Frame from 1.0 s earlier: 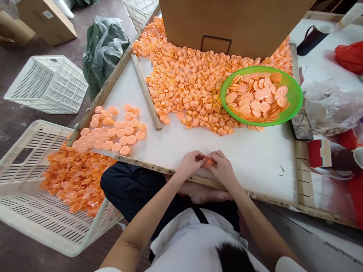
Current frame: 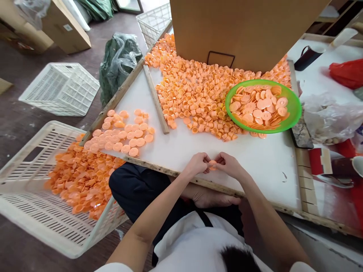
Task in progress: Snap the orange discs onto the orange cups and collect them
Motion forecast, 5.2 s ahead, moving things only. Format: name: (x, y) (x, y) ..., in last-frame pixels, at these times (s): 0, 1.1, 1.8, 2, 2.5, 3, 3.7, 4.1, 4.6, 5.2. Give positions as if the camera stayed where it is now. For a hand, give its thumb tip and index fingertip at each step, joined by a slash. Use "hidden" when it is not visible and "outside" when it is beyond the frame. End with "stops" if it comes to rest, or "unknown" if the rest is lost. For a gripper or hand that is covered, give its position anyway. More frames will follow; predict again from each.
orange disc: (213, 164) (143, 146) stops
orange disc: hidden hidden (237, 158) (224, 168) (218, 169) (214, 165) (216, 165) (201, 164) (156, 139) (156, 139)
small orange cup: hidden hidden (202, 160) (211, 173) (212, 166) (215, 169) (215, 169) hidden hidden hidden
orange disc: hidden hidden hidden hidden hidden hidden hidden hidden (226, 149) (226, 165)
small orange cup: hidden hidden hidden hidden hidden hidden hidden hidden (200, 149) (211, 169)
left hand: (214, 164)/(211, 163) (197, 135)/(201, 127) (204, 163)/(206, 159) (209, 167)/(212, 171) (210, 163)/(211, 165) (215, 166)/(213, 167) (215, 168)/(213, 167) (198, 163)/(198, 163) (199, 151)/(203, 147) (210, 169)/(214, 162)
right hand: (212, 163)/(215, 162) (241, 145)/(242, 135) (240, 158)/(239, 156) (226, 167)/(225, 163) (221, 167)/(220, 165) (216, 165)/(217, 167) (215, 170)/(218, 168) (219, 166)/(222, 166) (225, 151)/(228, 148) (228, 162)/(225, 162)

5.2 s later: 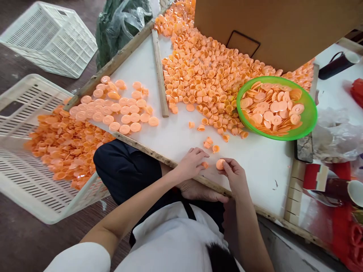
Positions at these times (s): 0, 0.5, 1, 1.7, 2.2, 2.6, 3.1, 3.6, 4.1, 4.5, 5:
green plastic bowl of discs: (277, 108) (277, 108) (277, 108) (277, 108) (274, 106) (274, 107) (287, 120) stops
orange disc: (221, 164) (205, 166) (206, 164) (175, 137) (153, 119) stops
handful of orange discs: hidden hidden hidden hidden hidden hidden (283, 123) (283, 152) (250, 162) (246, 165) (254, 166)
left hand: (204, 165)/(209, 159) (205, 164)/(203, 165) (203, 165)/(203, 164) (155, 128)/(152, 119) (181, 145)/(184, 140) (181, 144)/(183, 141) (181, 144)/(182, 143) (182, 145)/(183, 143) (182, 145)/(183, 144) (183, 145)/(184, 143) (205, 148)/(208, 143)
right hand: (224, 161)/(220, 161) (205, 163)/(207, 166) (203, 168)/(207, 166) (260, 131)/(266, 127) (250, 119)/(260, 104) (250, 121)/(260, 107) (279, 128)/(287, 121) (274, 151)/(282, 145) (248, 163)/(252, 154) (258, 161)/(257, 155) (227, 171)/(227, 165)

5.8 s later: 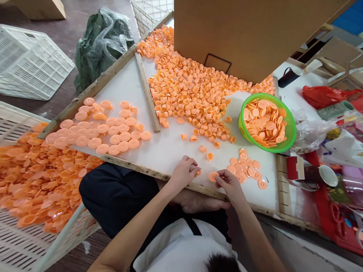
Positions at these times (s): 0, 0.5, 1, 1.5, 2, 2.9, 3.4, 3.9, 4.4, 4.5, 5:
orange disc: (214, 177) (199, 169) (198, 169) (175, 161) (147, 144) stops
orange disc: hidden hidden hidden hidden (231, 167) (209, 169) (205, 165) (203, 165) (190, 164) (173, 158) (159, 146)
small orange cup: (209, 156) (209, 156) (209, 156) (209, 156) (207, 160) (203, 167) (204, 170) (202, 171) hidden hidden hidden
left hand: (198, 168)/(197, 168) (199, 169)/(198, 171) (199, 171)/(197, 171) (174, 158)/(173, 156) (211, 162)/(217, 159) (200, 163)/(203, 166) (205, 163)/(203, 167) (206, 164)/(201, 166) (188, 161)/(186, 163) (171, 155)/(170, 155) (204, 151)/(208, 146)
right hand: (215, 176)/(216, 177) (199, 169)/(201, 171) (197, 170)/(202, 170) (222, 171)/(223, 171) (233, 171)/(232, 168) (209, 168)/(213, 169) (204, 165)/(207, 168) (200, 165)/(206, 165) (215, 170)/(216, 167) (230, 169)/(231, 167) (238, 169)/(238, 165)

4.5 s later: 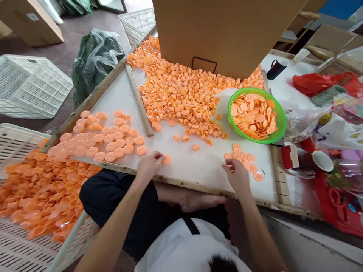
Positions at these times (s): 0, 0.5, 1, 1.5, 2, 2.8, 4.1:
orange disc: (166, 159) (150, 149) stops
orange disc: hidden (230, 161) (225, 165) (190, 167) (191, 167) hidden (153, 158)
small orange cup: (195, 147) (196, 148) (189, 163) (190, 171) (190, 171) hidden hidden
orange disc: hidden hidden hidden (228, 156) (228, 156) (229, 157) (193, 164)
small orange cup: hidden (176, 138) (176, 138) (176, 138) (176, 138) (176, 138) (193, 169)
left hand: (165, 157)/(164, 157) (197, 150)/(200, 145) (195, 165)/(191, 164) (192, 164)/(189, 167) (193, 164)/(189, 166) (162, 150)/(161, 143) (195, 163)/(192, 163)
right hand: (223, 165)/(225, 163) (232, 164)/(232, 161) (227, 165)/(230, 166) (190, 165)/(193, 166) (189, 164)/(192, 165) (229, 159)/(228, 155) (193, 162)/(196, 165)

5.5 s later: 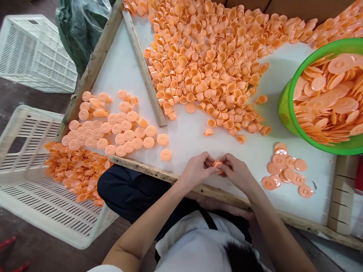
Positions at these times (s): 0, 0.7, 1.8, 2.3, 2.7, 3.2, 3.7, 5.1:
bunch of assembled orange pieces: (112, 134) (112, 134) (112, 134) (114, 140) (82, 148) (72, 176) hidden hidden
orange disc: hidden hidden hidden hidden hidden hidden (311, 195) (266, 215)
small orange cup: hidden hidden hidden hidden hidden (207, 133) (207, 133) (241, 187)
left hand: (220, 170)/(214, 167) (215, 164)/(214, 163) (213, 158)/(211, 163) (167, 154)/(159, 134) (119, 136)/(110, 123) (89, 171)/(81, 167) (193, 144)/(193, 138) (230, 183)/(228, 175)
right hand: (218, 165)/(218, 166) (219, 158)/(221, 162) (216, 165)/(219, 162) (235, 174)/(236, 167) unknown

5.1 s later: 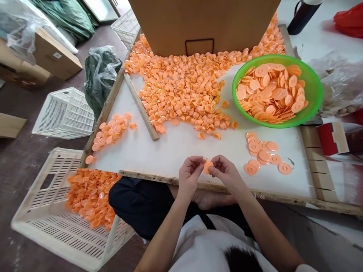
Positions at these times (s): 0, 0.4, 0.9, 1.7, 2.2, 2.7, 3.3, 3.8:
orange disc: (209, 167) (207, 165) (208, 172) (210, 164) (132, 158) stops
small orange cup: (205, 162) (206, 161) (208, 167) (210, 159) (133, 157) stops
orange disc: (250, 169) (250, 169) (250, 169) (250, 169) (248, 168) (236, 161) (214, 158) (215, 162)
small orange cup: (201, 135) (201, 135) (201, 135) (201, 135) (201, 135) (200, 139) (209, 158) (211, 161)
left hand: (203, 166)/(202, 160) (202, 166)/(201, 157) (204, 172)/(207, 164) (204, 166)/(204, 160) (160, 154)/(152, 147) (201, 143)/(201, 144) (213, 161)/(212, 164) (212, 164)/(214, 166)
right hand: (208, 168)/(211, 167) (208, 168)/(206, 159) (211, 173)/(208, 164) (213, 166)/(212, 158) (252, 169)/(255, 168) (238, 161)/(239, 162) (219, 163)/(217, 159) (216, 164)/(217, 157)

